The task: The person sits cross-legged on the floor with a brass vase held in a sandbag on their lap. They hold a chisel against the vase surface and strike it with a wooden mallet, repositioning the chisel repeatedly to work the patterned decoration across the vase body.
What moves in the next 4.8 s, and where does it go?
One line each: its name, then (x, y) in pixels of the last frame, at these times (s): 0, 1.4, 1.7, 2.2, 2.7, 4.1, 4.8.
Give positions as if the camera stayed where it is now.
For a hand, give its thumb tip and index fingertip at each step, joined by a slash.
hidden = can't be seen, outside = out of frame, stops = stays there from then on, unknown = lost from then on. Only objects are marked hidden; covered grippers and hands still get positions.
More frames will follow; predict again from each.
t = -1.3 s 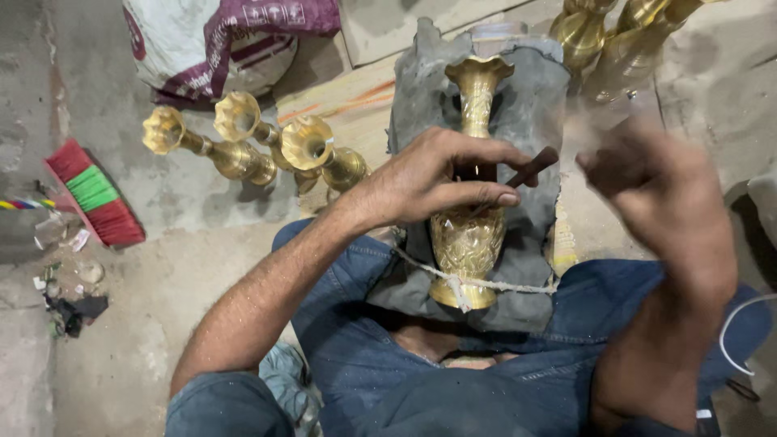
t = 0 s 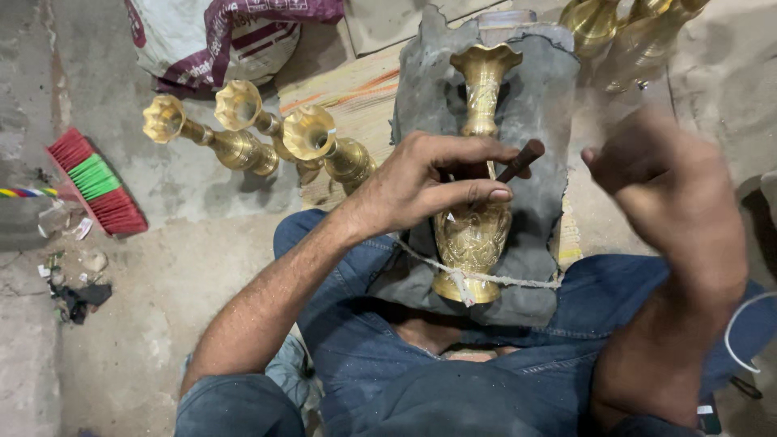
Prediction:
dark metal chisel: (507, 174) (495, 179) (491, 183) (474, 177) (456, 149) (459, 139) (467, 133)
wooden mallet: (619, 109) (597, 151) (700, 101) (619, 101) (524, 45) (507, 36) (494, 25)
left hand: (496, 195)/(515, 157) (485, 202)/(503, 162) (481, 201)/(503, 162) (474, 188)/(491, 156) (472, 157)/(457, 148) (474, 143)/(458, 137) (482, 145)/(469, 123)
right hand: (584, 165)/(613, 167) (612, 164)/(639, 151) (615, 152)/(641, 147) (617, 125)/(650, 85) (613, 30)/(608, 10) (581, 27)/(583, 14) (590, 54)/(606, 22)

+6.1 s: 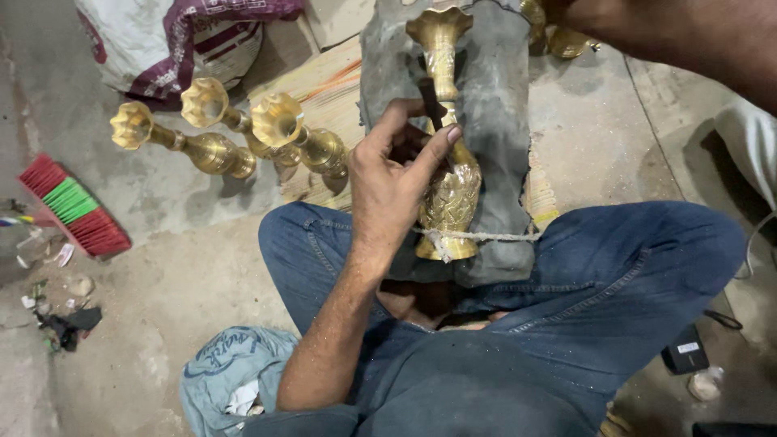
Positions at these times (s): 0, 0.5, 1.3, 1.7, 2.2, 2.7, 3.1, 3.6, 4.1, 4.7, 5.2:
dark metal chisel: (436, 119) (438, 116) (444, 120) (454, 140) (445, 142) (447, 155) (447, 155) (453, 166) (454, 167) (461, 168) (464, 168)
wooden mallet: hidden (495, 42) (556, 23) (501, 31) (567, 55) (501, 107) (506, 83) (502, 121) (510, 116) (511, 122) (540, 86)
left hand: (454, 134)/(434, 117) (456, 132)/(435, 119) (456, 140)/(437, 120) (466, 156)/(452, 122) (455, 161)/(440, 130) (456, 169)/(440, 138) (458, 176)/(444, 139) (459, 181)/(445, 154) (463, 181)/(450, 150) (466, 185)/(458, 151) (471, 188)/(458, 157)

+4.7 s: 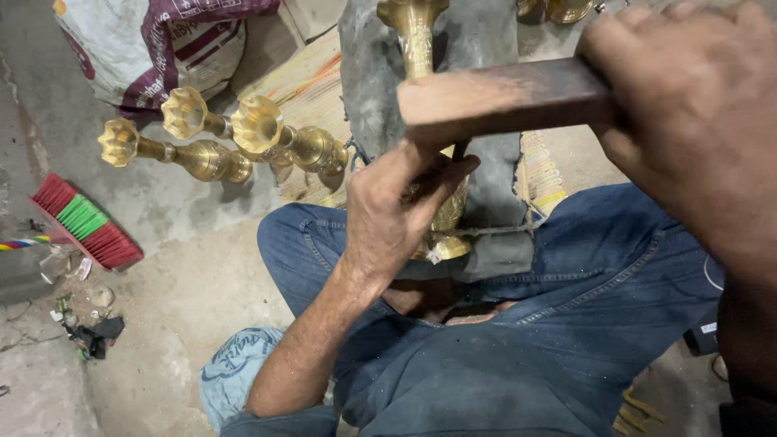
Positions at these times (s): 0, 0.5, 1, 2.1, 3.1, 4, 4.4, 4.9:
dark metal chisel: (459, 153) (462, 153) (342, 76) (487, 121) (502, 125) (503, 135) (501, 141) (501, 147)
wooden mallet: (510, 98) (540, 55) (435, 120) (581, 77) (609, 85) (606, 99) (600, 103) (644, 108)
engraved brass vase: (439, 152) (439, 152) (432, 156) (445, 120) stops
left hand: (466, 171)/(454, 135) (471, 174)/(455, 141) (348, 71)/(343, 57) (491, 146)/(492, 93) (510, 148)/(512, 101) (507, 160)/(511, 117) (507, 161)/(511, 113) (501, 172)/(507, 126)
right hand: (580, 102)/(595, 58) (593, 113)/(600, 70) (442, 180)/(466, 108) (615, 127)/(644, 77) (638, 125)/(677, 86) (637, 131)/(665, 111) (628, 139)/(666, 114) (642, 132)/(673, 125)

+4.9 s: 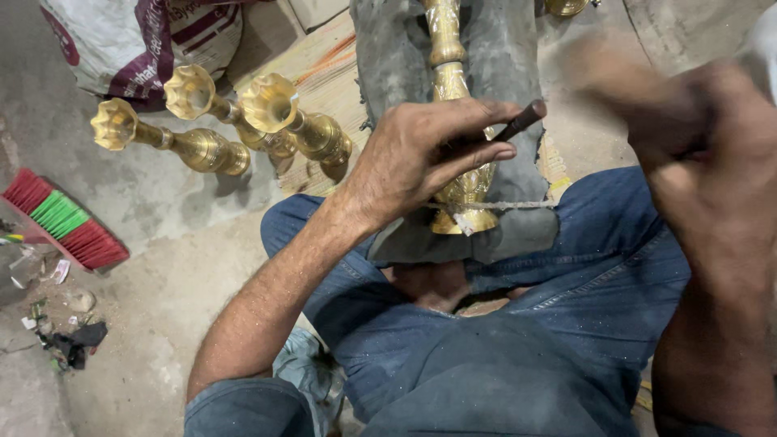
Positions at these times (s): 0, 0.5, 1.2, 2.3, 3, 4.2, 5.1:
dark metal chisel: (505, 134) (503, 149) (502, 160) (363, 54) (472, 136) (490, 129) (495, 138)
wooden mallet: (637, 97) (713, 109) (706, 135) (473, 89) (558, 72) (580, 94) (602, 92)
engraved brass vase: (453, 102) (453, 102) (453, 102) (445, 118) (444, 106) stops
left hand: (505, 159)/(511, 112) (497, 174)/(515, 128) (491, 182)/(507, 146) (380, 65)/(374, 45) (475, 161)/(469, 118) (496, 152)/(494, 107) (497, 166)/(497, 119)
right hand: (635, 121)/(665, 113) (628, 130)/(650, 131) (626, 126)/(655, 128) (462, 173)/(479, 91) (586, 126)/(608, 68) (611, 111)/(636, 91) (619, 121)/(636, 103)

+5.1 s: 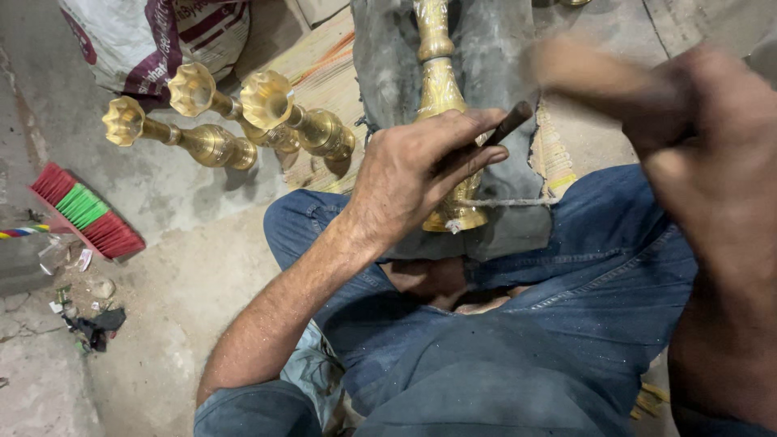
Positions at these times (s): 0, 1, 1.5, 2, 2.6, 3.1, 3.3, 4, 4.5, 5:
dark metal chisel: (497, 136) (492, 153) (473, 167) (484, 173) (363, 141) (420, 180) (413, 176) (479, 70) (483, 92) (491, 103)
wooden mallet: (613, 87) (653, 109) (573, 140) (619, 134) (544, 61) (482, 96) (478, 96) outside outside outside
left hand: (498, 164)/(499, 117) (489, 180)/(494, 137) (483, 188)/(488, 154) (476, 195)/(486, 156) (396, 152)/(388, 129) (431, 179)/(423, 156) (423, 174)/(414, 153) (488, 86)/(486, 52) (487, 112)/(495, 80) (490, 123)/(503, 86)
right hand: (630, 118)/(649, 99) (619, 130)/(645, 126) (622, 134)/(642, 135) (616, 149)/(644, 132) (510, 142)/(550, 77) (479, 171)/(488, 87) (476, 168)/(482, 85) (545, 36)/outside (553, 47)/(578, 20) (569, 51)/(594, 41)

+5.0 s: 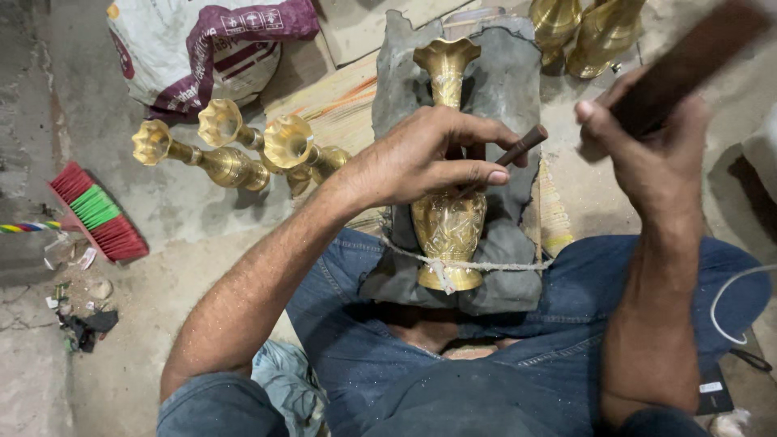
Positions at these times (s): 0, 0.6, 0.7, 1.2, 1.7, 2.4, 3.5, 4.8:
dark metal chisel: (504, 161) (487, 146) (484, 140) (480, 137) (473, 137) (466, 140) (461, 152) (454, 173)
wooden mallet: (680, 67) (610, 73) (613, 70) (548, 88) (556, 64) (555, 41) (547, 62) (512, 114)
left hand: (502, 180)/(516, 147) (486, 168)/(496, 131) (484, 162)/(491, 123) (479, 158)/(481, 127) (479, 157)/(483, 126) (470, 161)/(465, 123) (461, 174)/(459, 134) (447, 192)/(450, 161)
right hand: (580, 120)/(603, 114) (569, 131)/(593, 111) (573, 125)/(595, 101) (578, 124)/(594, 91) (586, 102)/(597, 70) (587, 102)/(587, 73) (592, 98)/(598, 68) (577, 119)/(581, 91)

